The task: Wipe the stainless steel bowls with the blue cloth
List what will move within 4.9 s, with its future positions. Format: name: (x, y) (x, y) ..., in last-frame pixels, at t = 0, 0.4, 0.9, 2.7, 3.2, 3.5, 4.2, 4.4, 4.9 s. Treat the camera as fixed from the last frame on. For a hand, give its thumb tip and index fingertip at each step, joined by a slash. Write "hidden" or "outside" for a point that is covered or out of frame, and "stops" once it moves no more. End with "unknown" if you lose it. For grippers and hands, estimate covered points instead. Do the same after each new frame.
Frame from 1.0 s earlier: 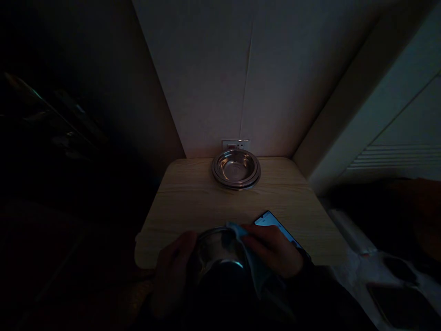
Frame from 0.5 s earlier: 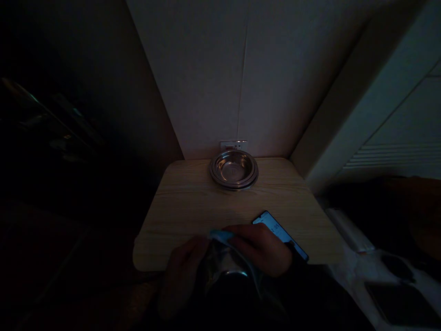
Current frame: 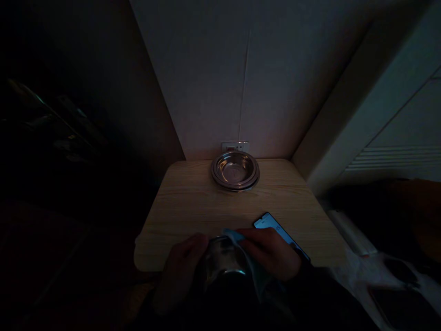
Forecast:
stainless steel bowl: (226, 271) (228, 269) (220, 252) (218, 259) (229, 274) (220, 257) (222, 258) (215, 247) (221, 244)
blue cloth: (248, 255) (243, 248) (252, 249) (252, 252) (231, 245) (250, 249) (246, 241) (245, 253) (251, 253)
left hand: (209, 235)/(212, 254) (208, 235)/(211, 253) (191, 224)/(200, 238) (191, 231)/(196, 246) (213, 239)/(216, 256) (196, 227)/(200, 243) (198, 227)/(202, 239) (186, 222)/(196, 223) (192, 222)/(204, 221)
right hand: (239, 243)/(226, 240) (237, 238)/(225, 234) (246, 230)/(237, 226) (248, 233)/(237, 226) (232, 242)/(217, 237) (245, 230)/(234, 222) (238, 225)/(226, 218) (245, 230)/(237, 220) (250, 227)/(241, 208)

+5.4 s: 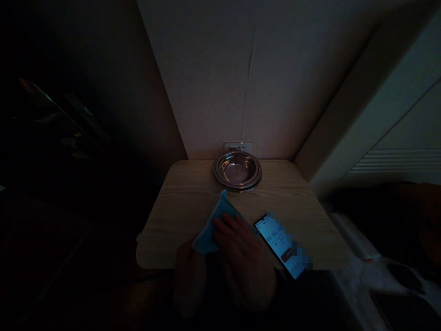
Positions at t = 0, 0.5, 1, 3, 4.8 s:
stainless steel bowl: (214, 259) (215, 243) (215, 236) (228, 232) hidden
blue cloth: (219, 228) (221, 232) (220, 240) (239, 237) (216, 237)
left hand: (211, 232)/(215, 239) (206, 233)/(213, 237) (209, 236)/(218, 237) (212, 241)/(221, 238) unknown
right hand: (223, 253)/(209, 238) (226, 239)/(214, 218) (226, 241)/(217, 216) (244, 221)/(231, 208) (207, 257)/(198, 242)

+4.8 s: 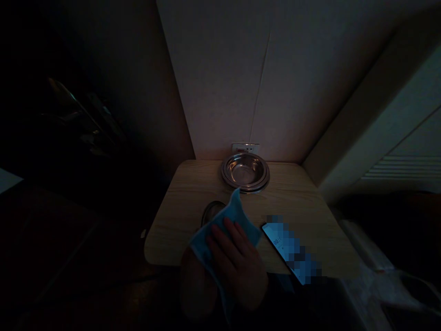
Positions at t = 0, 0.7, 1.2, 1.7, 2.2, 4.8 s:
stainless steel bowl: hidden hidden hidden (224, 229) hidden (213, 234)
right hand: (215, 256)/(207, 241) (218, 255)/(210, 239) (220, 261)/(209, 242) (230, 250)/(218, 229) (231, 247)/(219, 223) (230, 240)/(230, 213)

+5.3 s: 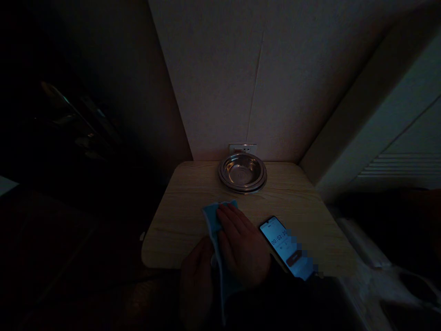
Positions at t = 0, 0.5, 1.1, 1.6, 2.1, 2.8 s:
stainless steel bowl: (214, 256) (217, 219) (217, 217) (220, 232) (219, 234) (218, 236)
blue cloth: (220, 241) (215, 237) (228, 231) (223, 231) (219, 231) (218, 242)
left hand: (209, 239)/(221, 241) (208, 237)/(216, 238) (206, 241)/(212, 234) (216, 254)/(221, 243) (211, 247)/(216, 240) (207, 242)/(215, 241)
right hand: (221, 233)/(215, 212) (215, 251)/(208, 228) (217, 254)/(207, 229) unknown

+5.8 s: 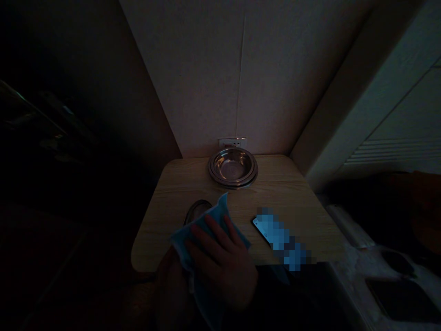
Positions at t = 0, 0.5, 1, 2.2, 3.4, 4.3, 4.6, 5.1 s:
stainless steel bowl: hidden hidden (203, 217) hidden (212, 233) (210, 234) (216, 233) (210, 233)
blue cloth: (205, 245) (202, 245) (206, 244) (215, 252) (228, 259) (224, 251) (241, 253) (225, 251)
right hand: (193, 263)/(185, 247) (199, 249)/(191, 230) (206, 256)/(197, 233) (210, 247)/(207, 221) (220, 235)/(216, 217) (218, 246)/(218, 218) (225, 218)/(223, 209) (216, 252)/(216, 226)

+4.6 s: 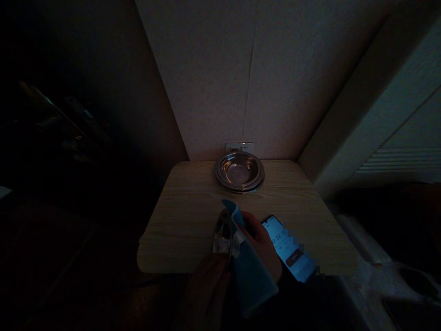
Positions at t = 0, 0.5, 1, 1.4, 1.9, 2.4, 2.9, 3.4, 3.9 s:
stainless steel bowl: (223, 237) (216, 237) (221, 238) (217, 234) (213, 230) (215, 224) (215, 222) (220, 221) (220, 241)
blue cloth: (248, 259) (232, 256) (243, 260) (233, 268) (219, 254) (219, 251) (221, 261) (226, 261) (238, 273)
left hand: (223, 280)/(229, 261) (213, 262)/(216, 250) (222, 275)/(228, 257) (211, 257)/(217, 253) (203, 268)/(205, 254) (204, 260)/(217, 251) (210, 259)/(222, 255) (210, 261)/(213, 258) (223, 272)/(226, 255)
right hand: (232, 223)/(230, 213) (222, 257)/(223, 230) (230, 228)/(227, 215) (219, 251)/(218, 228) (211, 281)/(205, 259) (217, 247)/(211, 231) (219, 251)/(213, 231) (223, 255)/(217, 235) (229, 239)/(227, 220)

